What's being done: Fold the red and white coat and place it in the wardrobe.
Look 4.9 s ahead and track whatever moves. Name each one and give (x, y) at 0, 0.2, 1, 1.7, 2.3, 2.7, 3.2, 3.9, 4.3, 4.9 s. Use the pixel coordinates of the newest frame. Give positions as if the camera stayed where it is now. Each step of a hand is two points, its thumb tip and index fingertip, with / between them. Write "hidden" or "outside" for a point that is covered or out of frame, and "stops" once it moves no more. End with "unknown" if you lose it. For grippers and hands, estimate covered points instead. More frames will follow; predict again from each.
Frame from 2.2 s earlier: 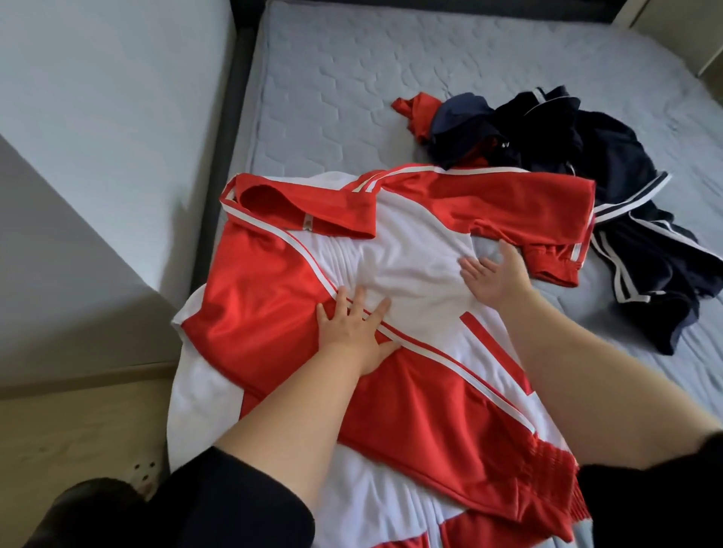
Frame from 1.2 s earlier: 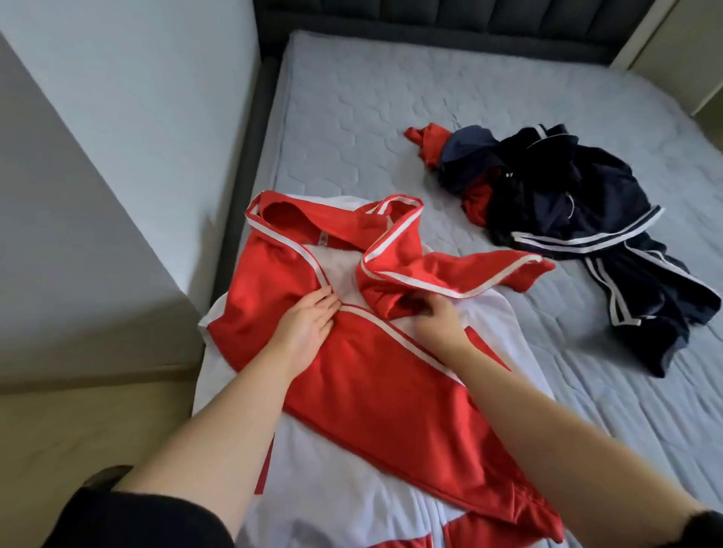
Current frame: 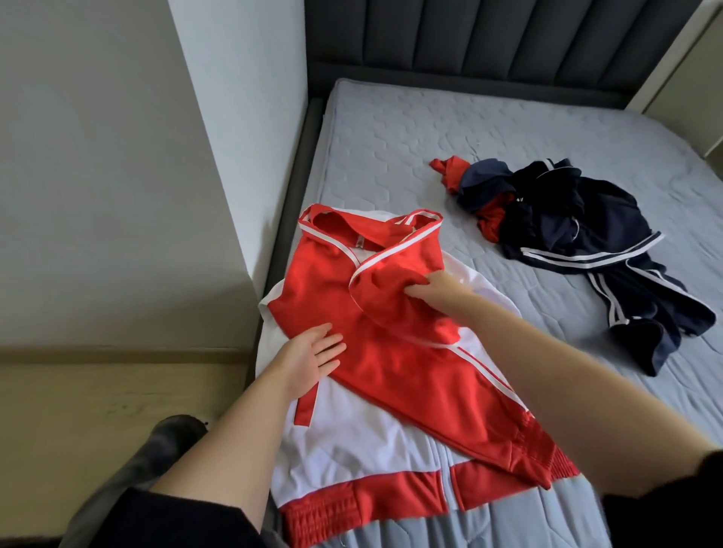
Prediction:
red and white coat: (395, 362) (394, 360) (389, 357) (398, 347) (395, 348) (394, 349) (394, 350) (394, 359) stops
left hand: (325, 329)/(334, 325) (330, 317)/(349, 331) (327, 333)/(326, 339) (364, 300)/(368, 308) (364, 313)/(368, 319) (364, 313)/(367, 319) (360, 319)/(365, 328) (349, 402)/(349, 404) (329, 405)/(335, 369) (355, 360)/(357, 359)
right hand: (405, 291)/(409, 297) (383, 350)/(384, 369) (452, 300)/(448, 305) (480, 255)/(478, 255) (421, 240)/(417, 257) (415, 241)/(411, 239) (408, 282)/(411, 261) (402, 376)/(401, 345) (409, 459)/(368, 406) (437, 378)/(425, 374)

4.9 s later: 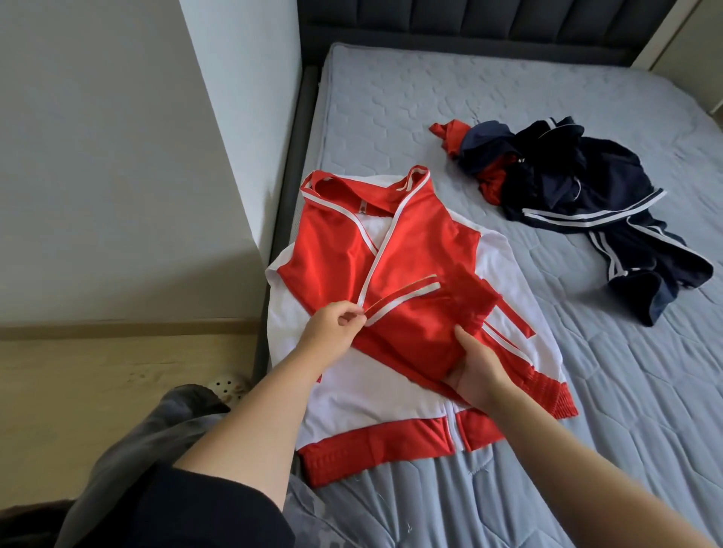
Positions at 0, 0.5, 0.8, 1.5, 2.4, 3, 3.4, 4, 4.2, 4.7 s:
left hand: (362, 316)/(363, 316) (367, 334)/(373, 329) (377, 344)/(386, 336) (359, 325)/(362, 350) (293, 310)/(274, 283) (464, 366)/(476, 363) (452, 353)/(453, 355) (385, 316)/(398, 321) (301, 291)/(317, 286) (368, 332)/(374, 324)
right hand: (441, 331)/(430, 328) (492, 307)/(488, 311) (506, 313)/(513, 328) (393, 338)/(410, 358) (460, 313)/(462, 298) (520, 323)/(512, 317) (525, 318)/(523, 317) (434, 317)/(440, 288) (394, 322)/(399, 308) (420, 285)/(418, 289)

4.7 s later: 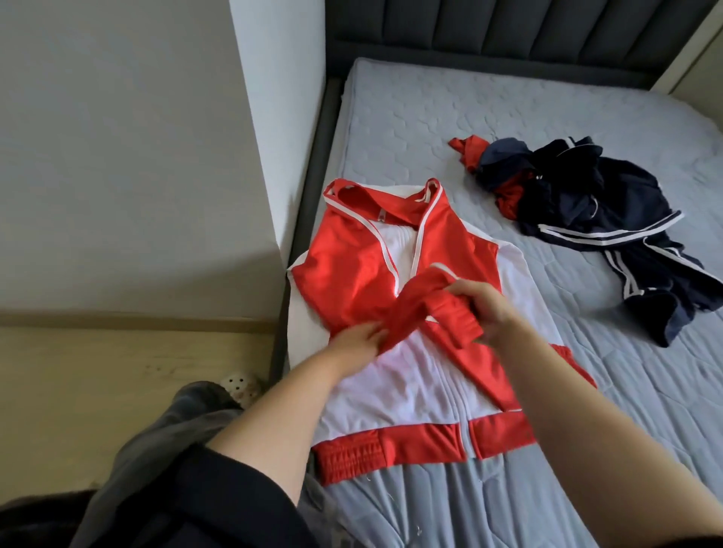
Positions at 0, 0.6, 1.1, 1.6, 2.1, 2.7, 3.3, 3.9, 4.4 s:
left hand: (385, 336)/(390, 329) (354, 290)/(373, 313) (342, 376)/(354, 376) (361, 326)/(359, 325) (370, 354)/(359, 351) (369, 327)/(359, 345) (370, 327)/(368, 312) (311, 301)/(317, 294) (300, 269)/(301, 280)
right hand: (438, 292)/(437, 296) (413, 276)/(397, 295) (445, 318)/(442, 309) (429, 339)/(428, 334) (424, 328)/(429, 344) (469, 314)/(475, 314) (440, 329)/(442, 319) (383, 296)/(393, 268) (358, 285)/(372, 260)

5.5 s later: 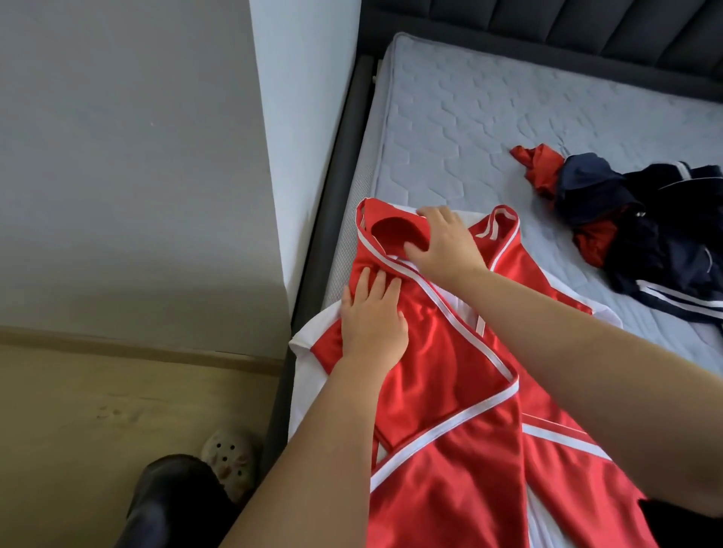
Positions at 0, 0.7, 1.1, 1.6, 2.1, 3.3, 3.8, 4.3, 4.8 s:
red and white coat: (463, 390) (478, 387) (471, 380) (458, 369) (457, 368) (500, 479) (500, 475) (495, 467) (492, 460)
left hand: (398, 306)/(397, 269) (382, 218)/(391, 245) (401, 238)/(396, 222) (386, 204)/(376, 187) (386, 228)/(381, 219) (392, 337)/(392, 347) (374, 302)/(381, 321) (346, 318)/(337, 315) (342, 319)/(308, 301)
right hand: (408, 241)/(419, 213) (478, 227)/(456, 214) (492, 245)/(472, 231) (502, 211)/(495, 230) (504, 227)/(494, 223) (567, 346)/(562, 358) (589, 327)/(582, 334) (606, 310)/(605, 325) (621, 350)/(599, 365)

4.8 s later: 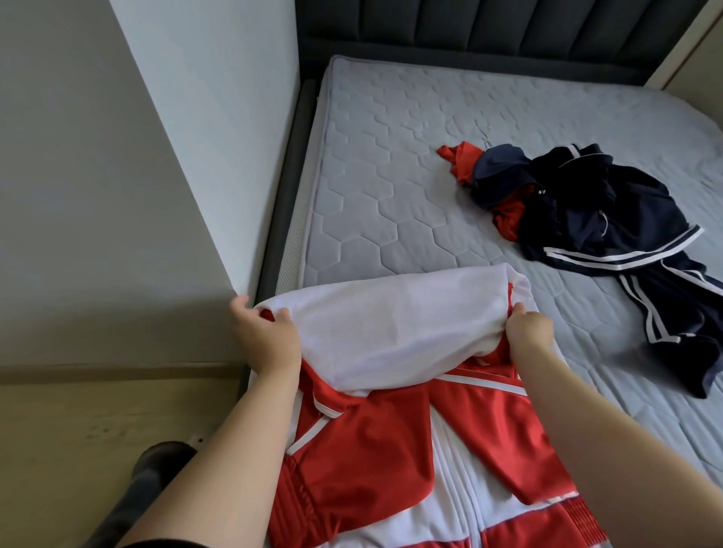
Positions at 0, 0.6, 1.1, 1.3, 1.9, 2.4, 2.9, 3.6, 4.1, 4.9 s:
red and white coat: (418, 407) (413, 413) (414, 410) (413, 403) (419, 368) (423, 386) (419, 382) (397, 414) (389, 419) (407, 426)
left hand: (281, 308)/(251, 298) (373, 352)/(362, 313) (365, 335)/(355, 300) (351, 319)/(338, 273) (309, 245)/(313, 237) (323, 397)/(335, 387) (321, 423)/(329, 413) (365, 377)/(356, 335) (356, 395)/(347, 352) (332, 395)/(332, 353)
right hand: (519, 305)/(510, 321) (514, 328)/(511, 323) (482, 336)/(489, 315) (456, 307)/(451, 268) (480, 249)/(476, 244) (533, 389)/(527, 371) (506, 415)/(485, 389) (504, 349)/(486, 353) (513, 346)/(513, 366) (375, 390)/(386, 354)

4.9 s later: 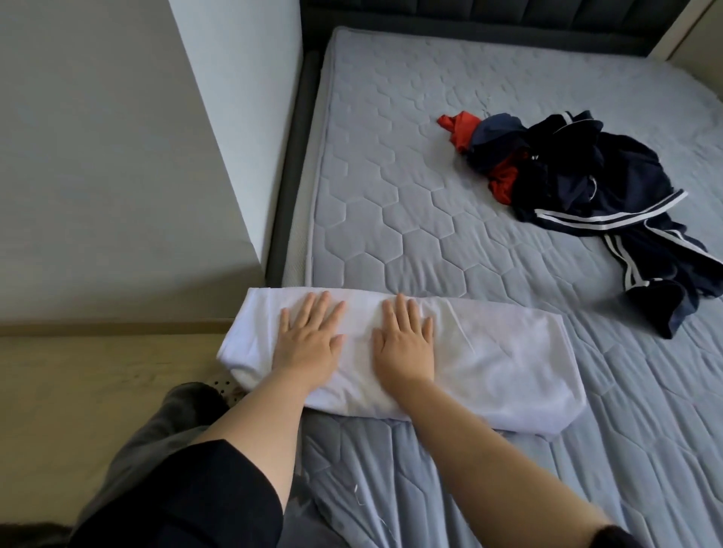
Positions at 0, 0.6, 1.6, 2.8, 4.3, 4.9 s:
red and white coat: (404, 356) (418, 358) (417, 358) (413, 364) (393, 338) (392, 339)
left hand: (340, 330)/(339, 295) (266, 311)/(243, 309) (237, 333)/(240, 348) (312, 321)/(314, 297) (312, 318)/(282, 292) (273, 326)/(264, 338)
right hand: (377, 326)/(387, 298) (377, 329)/(387, 300) (379, 330)/(387, 302) (459, 340)/(447, 321) (383, 315)/(392, 277) (349, 322)/(360, 291)

